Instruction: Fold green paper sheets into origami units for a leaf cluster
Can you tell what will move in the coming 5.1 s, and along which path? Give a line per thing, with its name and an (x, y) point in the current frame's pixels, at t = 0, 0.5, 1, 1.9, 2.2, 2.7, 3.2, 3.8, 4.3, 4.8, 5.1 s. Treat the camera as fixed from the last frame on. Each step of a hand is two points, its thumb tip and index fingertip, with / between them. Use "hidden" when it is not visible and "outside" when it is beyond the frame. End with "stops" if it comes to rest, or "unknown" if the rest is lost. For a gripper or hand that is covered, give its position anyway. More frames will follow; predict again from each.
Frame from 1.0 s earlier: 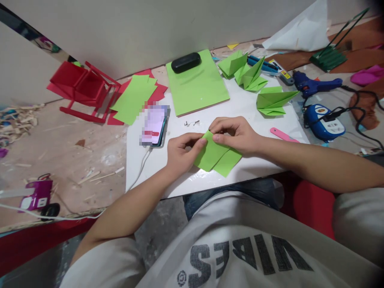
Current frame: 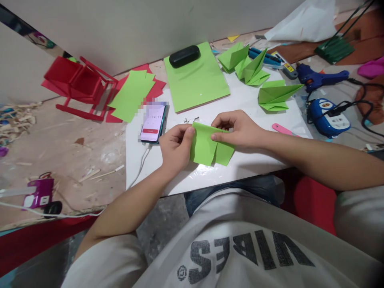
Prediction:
folded green paper sheet: (210, 146) (210, 145) (210, 142) (210, 134) (202, 139) (211, 140) (211, 150) (214, 132) (208, 129) (204, 122) (211, 121)
left hand: (196, 125)/(195, 131) (195, 127)/(193, 135) (196, 128)/(198, 126) (200, 134)/(193, 127) (194, 142)/(202, 131) (202, 148)/(211, 135) (208, 148)/(215, 130) (204, 141)/(205, 137) (198, 132)/(189, 124) (193, 127)/(181, 122) (201, 131)/(193, 124)
right hand: (205, 142)/(213, 135) (204, 140)/(211, 136) (205, 139)/(213, 128) (210, 125)/(216, 117) (213, 134)/(209, 132) (215, 147)/(208, 148) (206, 145)/(205, 145) (209, 140)/(206, 142) (214, 130)/(213, 129) (218, 116)/(219, 119) (220, 110)/(222, 115)

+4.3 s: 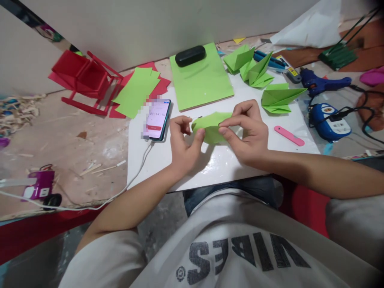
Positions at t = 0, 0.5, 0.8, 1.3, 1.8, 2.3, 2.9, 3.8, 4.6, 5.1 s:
folded green paper sheet: (211, 128) (208, 121) (214, 120) (209, 124) (210, 126) (208, 124) (211, 138) (209, 128) (204, 135) (202, 138)
left hand: (202, 130)/(192, 122) (196, 126)/(185, 120) (204, 130)/(196, 123) (199, 125)/(193, 122) (197, 126)/(195, 123) (206, 132)/(199, 120) (209, 142)/(211, 143) (186, 128)/(183, 147) (190, 138)/(183, 153) (198, 142)/(203, 129)
right hand: (218, 129)/(216, 127) (222, 115)/(223, 119) (225, 109)/(226, 115) (220, 117)/(221, 118) (223, 120)/(224, 121) (224, 128)/(225, 126) (218, 142)/(218, 135) (219, 131)/(222, 113) (214, 133)/(210, 128) (216, 132)/(211, 130)

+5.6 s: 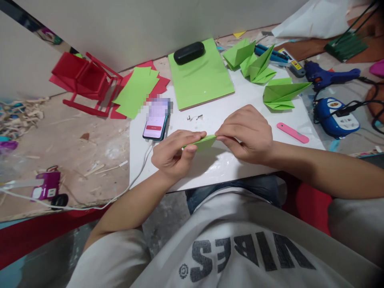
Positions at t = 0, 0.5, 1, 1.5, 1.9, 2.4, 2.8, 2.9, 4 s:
folded green paper sheet: (203, 142) (204, 145) (201, 136) (195, 128) (197, 138) (204, 147) (205, 153) (207, 152) (211, 143)
left hand: (196, 147)/(200, 136) (206, 145)/(211, 135) (191, 133)/(190, 134) (178, 124)/(178, 129) (189, 130)/(193, 133) (201, 137)/(202, 138) (207, 143)/(209, 142) (209, 144)/(210, 140) (195, 141)/(199, 131)
right hand: (215, 138)/(211, 135) (217, 136)/(212, 134) (211, 130)/(225, 127) (207, 136)/(221, 128) (207, 162)/(214, 153) (208, 141)/(210, 134) (208, 142)/(212, 142) (207, 144)/(215, 142) (213, 135)/(217, 128)

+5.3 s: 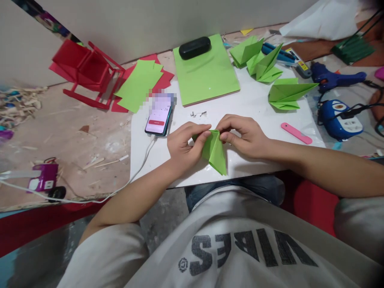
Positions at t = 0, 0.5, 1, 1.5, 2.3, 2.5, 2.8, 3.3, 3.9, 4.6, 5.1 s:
folded green paper sheet: (215, 150) (215, 151) (214, 152) (211, 157) (215, 160) (215, 161) (217, 160) (227, 144) (223, 138) (223, 139) (220, 147)
left hand: (210, 130)/(211, 128) (206, 131)/(214, 128) (209, 135)/(214, 129) (217, 136)/(212, 137) (216, 138)/(213, 143) (218, 140)/(213, 145) (210, 142)/(216, 142) (212, 137)/(213, 128) (212, 129)/(208, 130) (216, 132)/(210, 135) (220, 141)/(216, 141)
right hand: (216, 139)/(215, 136) (216, 140)/(214, 136) (217, 138)/(215, 138) (216, 142)/(210, 144) (217, 140)/(214, 146) (217, 141)/(215, 147) (219, 139)/(218, 146) (226, 123)/(227, 128) (229, 128)/(227, 129) (228, 126)/(225, 129) (218, 138)/(214, 138)

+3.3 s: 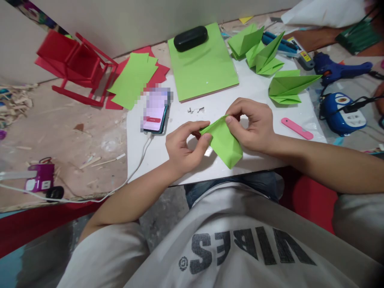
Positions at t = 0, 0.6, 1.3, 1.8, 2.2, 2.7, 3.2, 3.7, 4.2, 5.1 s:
folded green paper sheet: (225, 141) (222, 135) (222, 136) (218, 145) (216, 141) (204, 123) (223, 112) (222, 120) (217, 103) (214, 104)
left hand: (210, 134)/(211, 124) (210, 126)/(206, 127) (214, 129)/(208, 132) (218, 138)/(214, 138) (213, 143)/(205, 136) (190, 118)/(181, 127) (215, 130)/(206, 131) (225, 138)/(219, 147) (229, 128)/(217, 146) (224, 130)/(215, 140)
right hand: (224, 119)/(225, 124) (228, 124)/(225, 126) (226, 123)/(223, 125) (216, 136)/(212, 135) (217, 132)/(213, 132) (224, 114)/(222, 117) (235, 86)/(236, 97) (230, 93)/(234, 94) (205, 131)/(220, 148) (229, 97)/(227, 121)

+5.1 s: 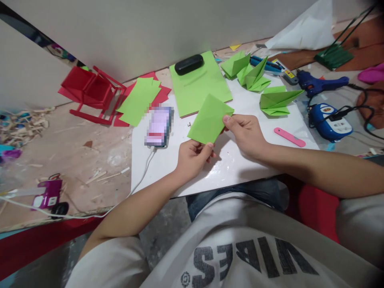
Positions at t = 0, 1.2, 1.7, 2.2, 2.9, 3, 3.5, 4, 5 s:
folded green paper sheet: (210, 119) (215, 126) (206, 132) (211, 131) (211, 137) (212, 138) (219, 152) (218, 164) (222, 129)
left hand: (221, 142)/(213, 151) (211, 137)/(207, 141) (205, 135)/(205, 136) (210, 138)/(203, 126) (211, 137)/(207, 139) (214, 140)/(209, 143) (217, 144)/(212, 155) (218, 148)/(214, 157) (209, 139)/(209, 150)
right hand: (221, 115)/(222, 133) (218, 121)/(218, 128) (209, 136)/(218, 137) (220, 118)/(224, 117) (216, 123)/(218, 125) (218, 124)/(219, 126) (214, 136)/(218, 139) (213, 145)/(217, 146) (222, 109)/(229, 118)

